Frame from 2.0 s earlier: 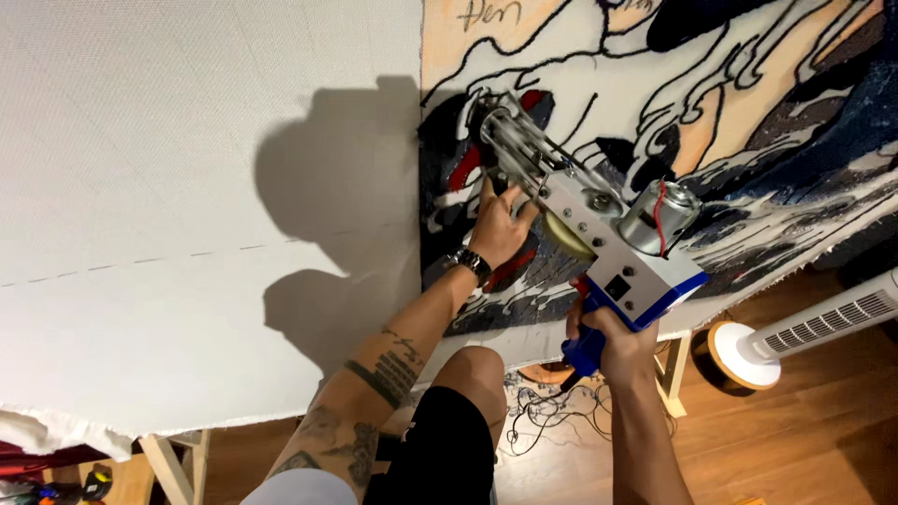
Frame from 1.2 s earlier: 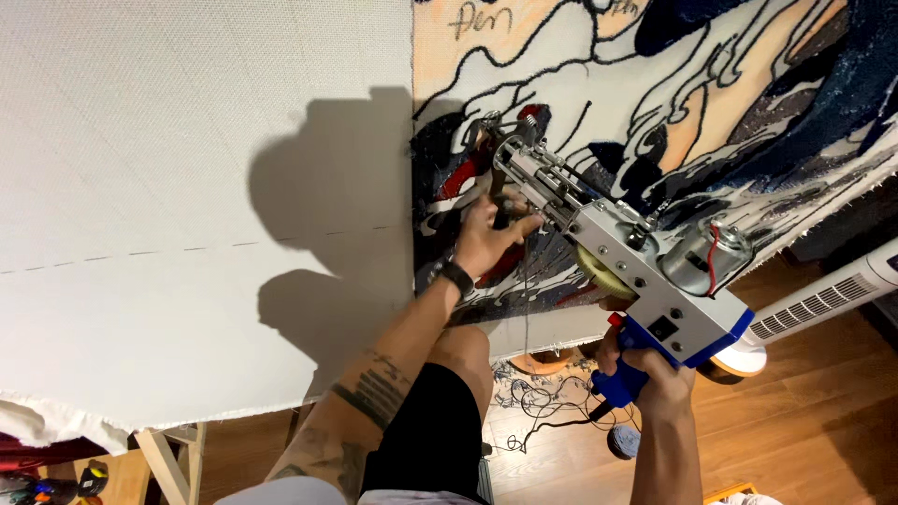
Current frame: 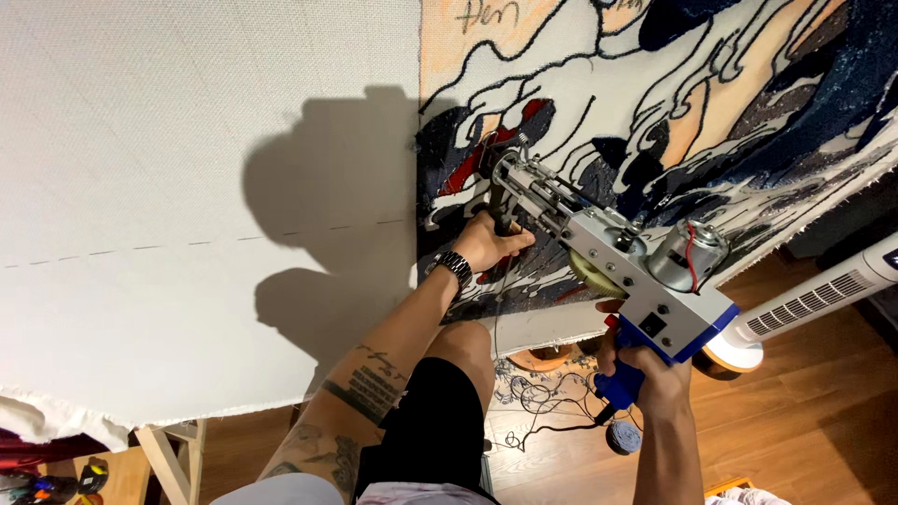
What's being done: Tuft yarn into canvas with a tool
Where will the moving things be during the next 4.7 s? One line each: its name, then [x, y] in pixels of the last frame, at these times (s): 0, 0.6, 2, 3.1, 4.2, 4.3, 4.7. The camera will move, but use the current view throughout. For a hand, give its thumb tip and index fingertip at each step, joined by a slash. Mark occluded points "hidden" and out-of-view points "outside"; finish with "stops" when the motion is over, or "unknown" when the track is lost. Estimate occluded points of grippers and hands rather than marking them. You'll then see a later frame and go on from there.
silver and blue tufting gun: [617, 264] [607, 250] [574, 230] [595, 223] [617, 235] [625, 240] [641, 252]
left hand: [534, 237]/[517, 245] [520, 229]/[516, 231] [518, 197]/[504, 189] [504, 188]/[498, 184] [528, 185]/[539, 190] [525, 211]/[556, 208] [557, 205]/[553, 194]
right hand: [622, 358]/[603, 309] [607, 332]/[594, 304] [569, 303]/[563, 293] [585, 297]/[585, 288] [616, 315]/[602, 291] [621, 320]/[603, 304] [631, 341]/[612, 319]

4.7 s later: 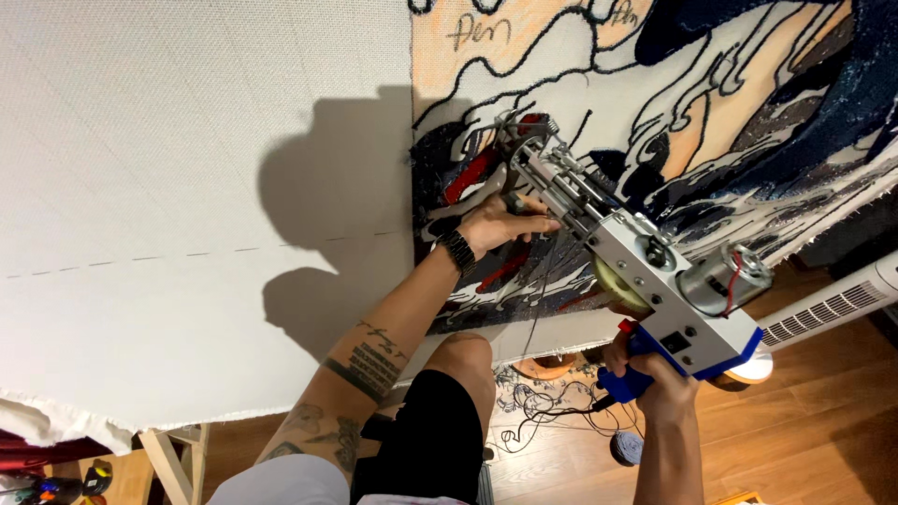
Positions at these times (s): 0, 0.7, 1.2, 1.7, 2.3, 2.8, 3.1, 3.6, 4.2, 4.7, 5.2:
silver and blue tufting gun: [641, 269] [666, 285] [661, 294] [657, 289] [628, 280] [621, 274] [608, 260] [584, 241] [584, 240] [598, 233] [617, 254]
left hand: [555, 219]/[552, 206] [569, 229]/[560, 225] [561, 245]/[555, 244] [554, 255]/[548, 257] [538, 259]/[534, 260] [528, 255]/[500, 255] [531, 243]/[527, 238] [532, 215]/[526, 208] [525, 206]/[520, 198] [538, 192]/[527, 182] [540, 214]/[545, 209]
right hand: [630, 361]/[611, 338] [651, 375]/[632, 326] [650, 385]/[627, 334] [651, 391]/[625, 334] [630, 375]/[604, 324] [622, 363]/[597, 316] [607, 346]/[598, 319] [580, 324]/[577, 307] [579, 323]/[577, 326] [591, 310]/[578, 280] [617, 339]/[604, 312]

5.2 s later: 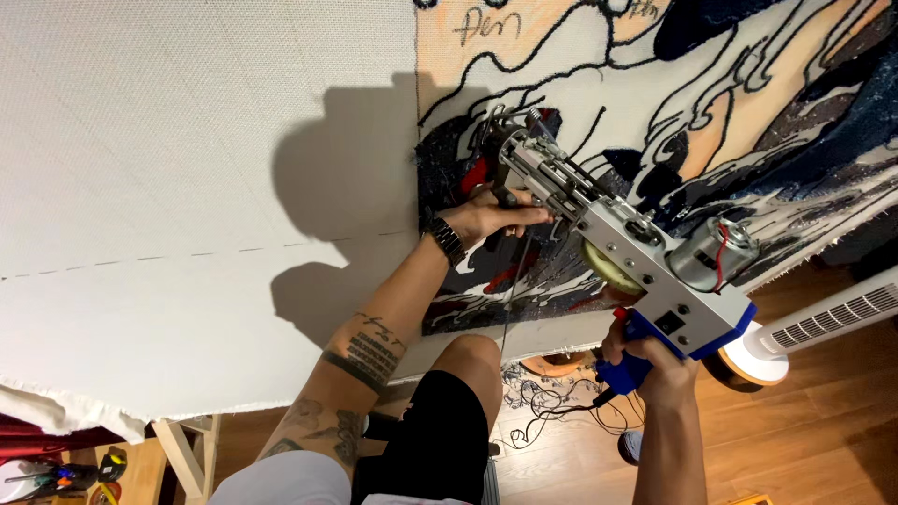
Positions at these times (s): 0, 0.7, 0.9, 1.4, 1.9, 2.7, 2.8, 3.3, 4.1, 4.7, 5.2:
silver and blue tufting gun: [629, 257] [665, 292] [666, 293] [648, 284] [636, 273] [606, 247] [607, 246] [613, 237] [648, 280] [654, 295] [641, 284]
left hand: [548, 213]/[553, 207] [572, 248]/[568, 250] [569, 250]/[565, 249] [559, 254]/[555, 254] [555, 245]/[558, 240] [539, 212]/[536, 208] [539, 211]/[538, 207] [536, 205]/[544, 209] [560, 229]/[544, 214] [570, 250]/[537, 248] [564, 243]/[549, 252]
right hand: [626, 346]/[613, 318] [662, 392]/[637, 332] [662, 393]/[639, 332] [648, 380]/[625, 326] [639, 361]/[616, 312] [599, 333]/[593, 312] [602, 333]/[597, 315] [607, 325]/[592, 311] [646, 374]/[644, 355] [653, 395]/[629, 337] [643, 377]/[619, 324]

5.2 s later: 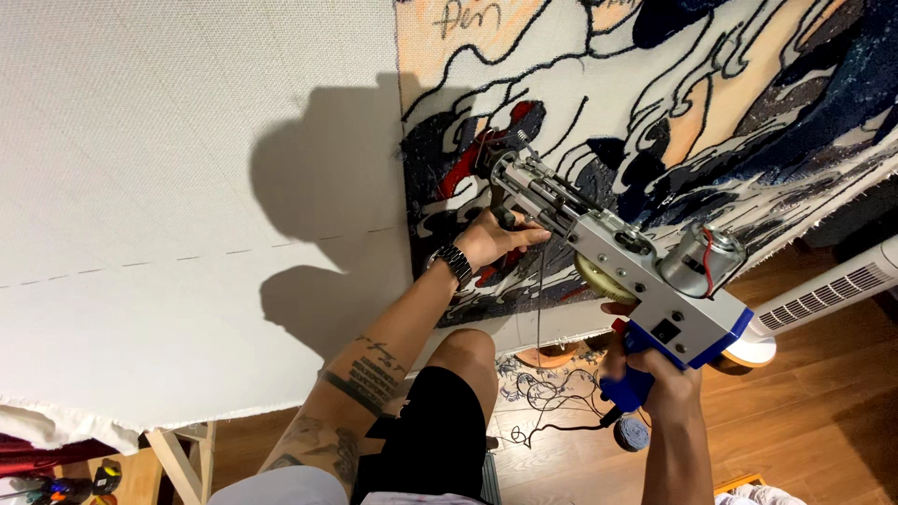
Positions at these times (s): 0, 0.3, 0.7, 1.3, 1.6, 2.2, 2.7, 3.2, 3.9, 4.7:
silver and blue tufting gun: [626, 268] [613, 255] [591, 237] [597, 244] [604, 233] [639, 260] [676, 292] [642, 283] [613, 259] [589, 241]
left hand: [549, 232]/[535, 241] [543, 220]/[521, 229] [537, 207]/[480, 191] [480, 170]/[505, 189] [521, 197]/[514, 185] [548, 218]/[544, 227] [575, 245]/[571, 246] [560, 255]/[554, 253] [546, 227]/[535, 221] [523, 209]/[509, 209]
right hand: [630, 359]/[606, 308] [618, 341]/[607, 305] [600, 317]/[593, 277] [607, 324]/[593, 323] [607, 324]/[593, 296] [644, 352]/[644, 331] [674, 390]/[655, 332] [650, 379]/[626, 325] [615, 352]/[603, 321] [596, 326]/[583, 298]

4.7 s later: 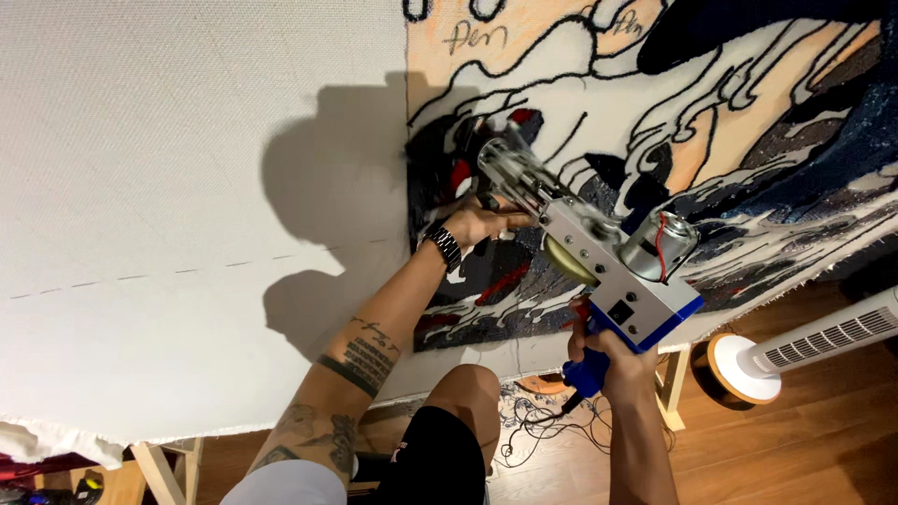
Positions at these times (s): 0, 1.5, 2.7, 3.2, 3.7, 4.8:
silver and blue tufting gun: [588, 255] [662, 295] [610, 269] [581, 257] [591, 258] [628, 277]
left hand: [526, 222]/[514, 222] [565, 240]/[562, 240] [544, 222]/[539, 222] [516, 211]/[504, 222] [515, 218]/[534, 235] [536, 226]/[542, 231]
right hand: [587, 337]/[575, 309] [654, 394]/[654, 346] [607, 361]/[596, 330] [580, 343]/[573, 320] [585, 337]/[576, 318] [622, 378]/[607, 336]

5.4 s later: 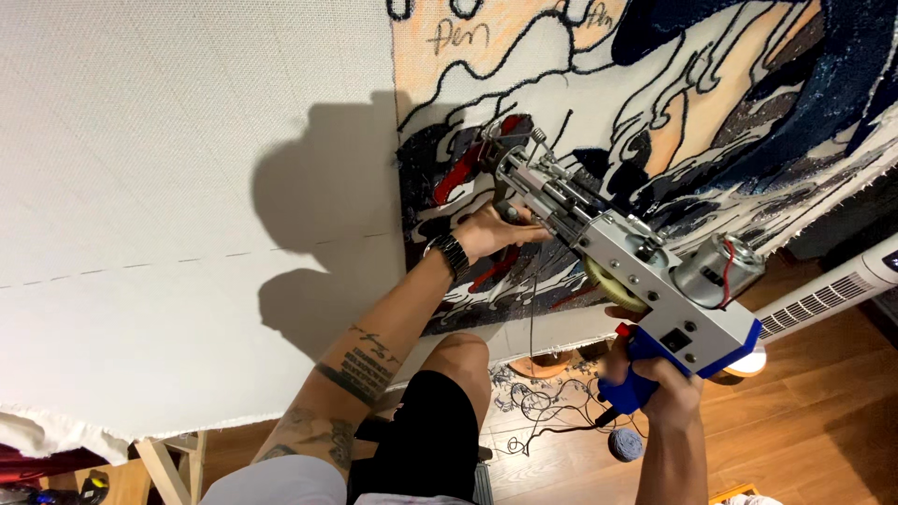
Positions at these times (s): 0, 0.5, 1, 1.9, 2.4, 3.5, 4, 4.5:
silver and blue tufting gun: [636, 274] [628, 268] [618, 261] [572, 239] [582, 229] [620, 244] [656, 276] [672, 285]
left hand: [538, 227]/[525, 228] [545, 241]/[535, 242] [540, 244]/[537, 242] [520, 212]/[512, 210] [475, 203]/[479, 213] [534, 207]/[541, 212] [565, 232]/[550, 236] [563, 233]/[565, 226]
right hand: [639, 367]/[612, 311] [635, 360]/[606, 308] [629, 348]/[613, 298] [582, 318]/[581, 289] [581, 301]/[577, 273] [624, 333]/[623, 306] [655, 374]/[642, 333] [662, 379]/[638, 327]

